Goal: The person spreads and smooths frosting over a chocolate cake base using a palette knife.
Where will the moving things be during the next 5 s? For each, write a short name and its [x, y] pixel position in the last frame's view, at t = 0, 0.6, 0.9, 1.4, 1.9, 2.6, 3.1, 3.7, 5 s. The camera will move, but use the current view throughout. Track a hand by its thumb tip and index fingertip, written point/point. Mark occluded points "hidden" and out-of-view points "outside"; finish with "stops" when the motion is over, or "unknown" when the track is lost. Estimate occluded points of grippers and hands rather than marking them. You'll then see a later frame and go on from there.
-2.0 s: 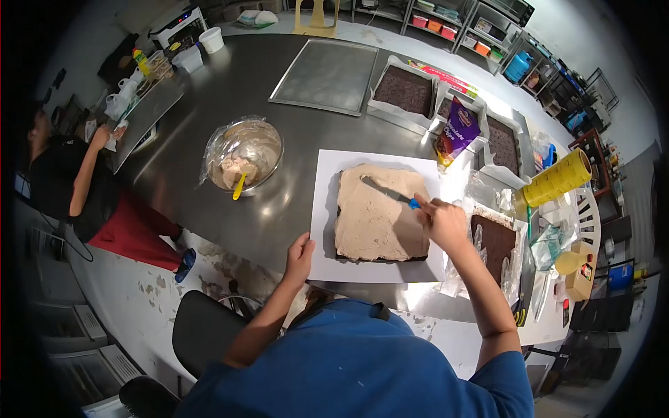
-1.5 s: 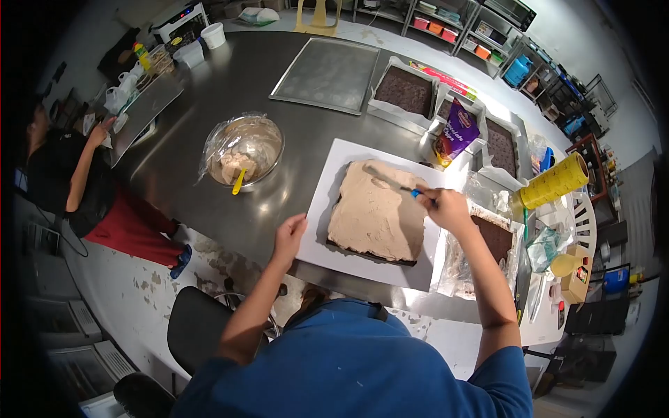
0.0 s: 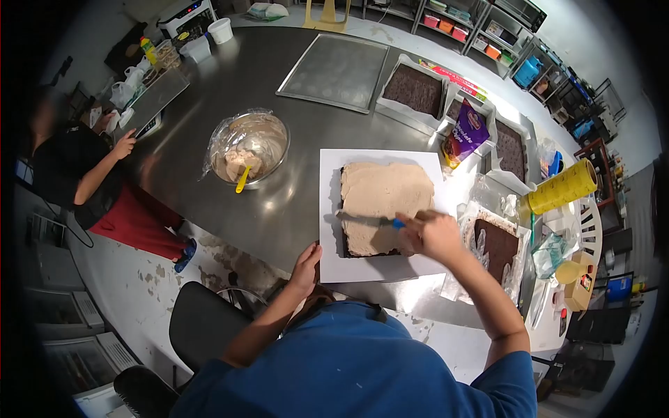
blue-handled palette knife: [380, 222] [384, 224] [404, 194] [432, 209] [433, 195] [433, 235] [434, 230] [429, 244] [400, 276]
left hand: [319, 246]/[329, 241] [313, 230]/[320, 229] [314, 230]/[323, 229] [313, 232]/[321, 230] [312, 228]/[318, 226] [319, 243]/[326, 236] [354, 281]/[351, 259] [358, 283]/[353, 265] [358, 283]/[351, 266]
right hand: [406, 230]/[401, 215] [414, 227]/[403, 216] [426, 209]/[423, 198] [445, 227]/[445, 220] [449, 214]/[450, 203] [445, 255]/[446, 245] [450, 249]/[449, 240] [442, 265]/[443, 253] [417, 294]/[417, 279]

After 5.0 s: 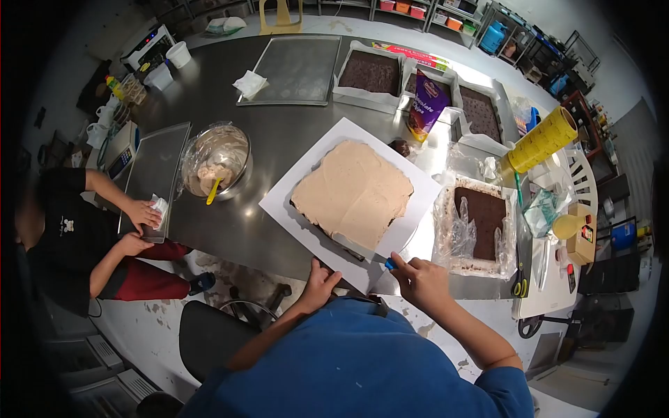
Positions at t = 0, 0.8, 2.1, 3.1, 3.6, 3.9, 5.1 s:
blue-handled palette knife: [374, 257] [400, 214] [422, 195] [419, 211] [420, 212] [382, 241] [359, 181]
left hand: [338, 272]/[329, 256] [343, 273]/[331, 259] [342, 271]/[331, 256] [290, 256]/[309, 254] [275, 237]/[307, 232] [284, 245]/[318, 239] [279, 248]/[315, 240]
right hand: [396, 273]/[393, 258] [417, 234]/[417, 220] [436, 214]/[436, 202] [434, 231]/[435, 221] [434, 232]/[434, 220] [402, 257]/[400, 242] [388, 197]/[377, 183]

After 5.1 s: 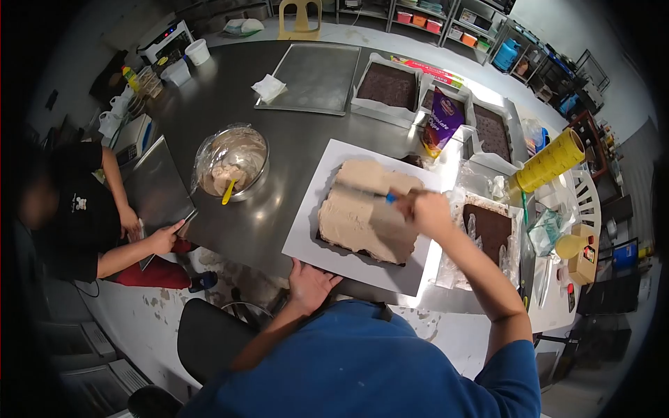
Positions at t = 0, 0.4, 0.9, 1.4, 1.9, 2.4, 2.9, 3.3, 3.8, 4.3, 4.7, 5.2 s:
blue-handled palette knife: [375, 193] [360, 223] [387, 212] [409, 220] [432, 201] [408, 217] [405, 203] [390, 181] [357, 217] [360, 182] [380, 194] [401, 212]
left hand: [293, 253]/[328, 248] [292, 253]/[327, 247] [292, 253]/[328, 247] [293, 249]/[327, 246] [292, 247]/[322, 242] [280, 240]/[309, 231] [288, 260]/[316, 253] [277, 245]/[304, 235] [279, 235]/[306, 227] [282, 242]/[312, 234] [283, 251]/[313, 243] [288, 246]/[309, 241]
right hand: [402, 210]/[393, 196] [386, 234]/[380, 219] [409, 231]/[407, 215] [429, 238]/[426, 236] [447, 217]/[447, 207] [427, 236]/[427, 219] [422, 218]/[426, 208] [408, 195]/[412, 185] [381, 225]/[382, 215] [379, 189]/[380, 179] [404, 204]/[401, 191] [421, 223]/[421, 211]

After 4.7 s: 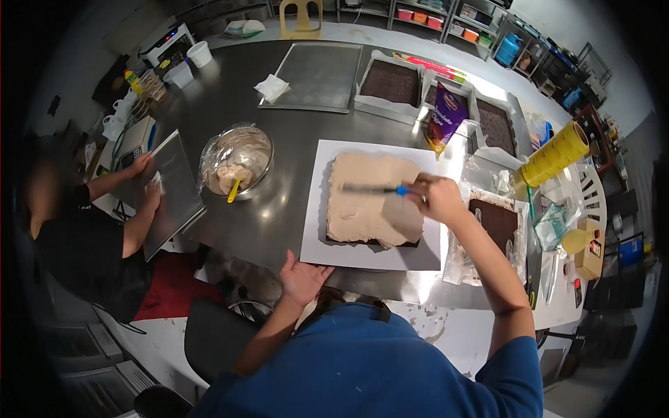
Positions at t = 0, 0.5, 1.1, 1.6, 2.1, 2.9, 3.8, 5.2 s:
blue-handled palette knife: [385, 189] [406, 206] [432, 213] [435, 215] [436, 197] [432, 183] [385, 207] [425, 200]
left hand: [289, 248]/[319, 240] [294, 243]/[315, 237] [291, 238]/[311, 232] [289, 235]/[308, 229] [288, 234]/[308, 229] [293, 243]/[312, 237] unknown
right hand: [409, 198]/[405, 186] [426, 218]/[426, 206] [449, 228]/[453, 217] [450, 233]/[454, 223] [449, 214]/[452, 203] [443, 200]/[446, 191] [406, 224]/[405, 210] [437, 217]/[441, 208]

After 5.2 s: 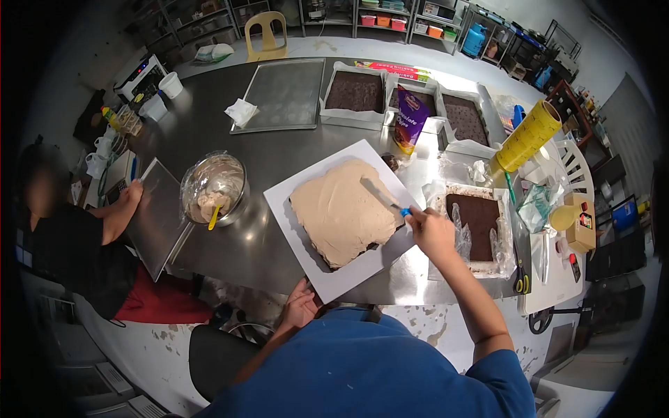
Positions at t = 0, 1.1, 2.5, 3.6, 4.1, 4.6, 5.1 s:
blue-handled palette knife: [394, 204] [368, 243] [361, 194] [318, 220] [330, 208] [337, 193] [350, 195]
left hand: [309, 289]/[314, 271] [282, 259]/[286, 249] [295, 261]/[294, 253] [295, 262]/[295, 254] [290, 256]/[289, 247] [287, 248]/[289, 239] [285, 241]/[286, 234]
right hand: [409, 218]/[411, 209] [385, 257]/[389, 247] [375, 208]/[380, 202] [335, 232]/[339, 222] [348, 218]/[353, 210] [360, 200]/[358, 189] [371, 204]/[370, 195]

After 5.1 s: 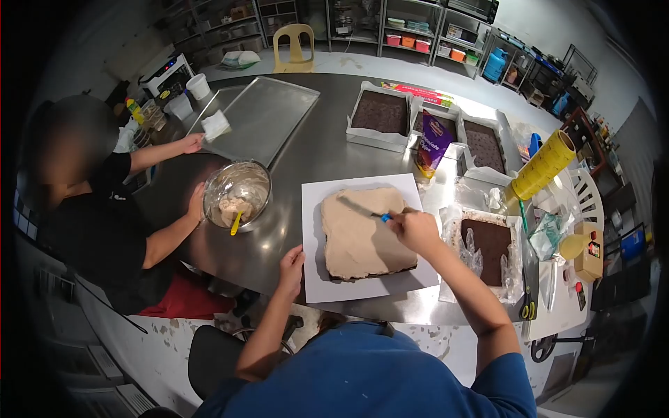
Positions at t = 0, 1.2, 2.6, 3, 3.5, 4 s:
blue-handled palette knife: [373, 214] [382, 222] [351, 236] [359, 202] [371, 215] [392, 240]
left hand: [304, 253]/[305, 246] [293, 269]/[297, 265] [325, 289]/[332, 283] [310, 280]/[323, 278] [302, 274]/[313, 270] [304, 272]/[313, 271]
right hand: [392, 223]/[392, 215] [401, 232]/[399, 220] [374, 237]/[369, 227] [379, 205]/[378, 196] [392, 225]/[390, 213] [411, 255]/[406, 243]

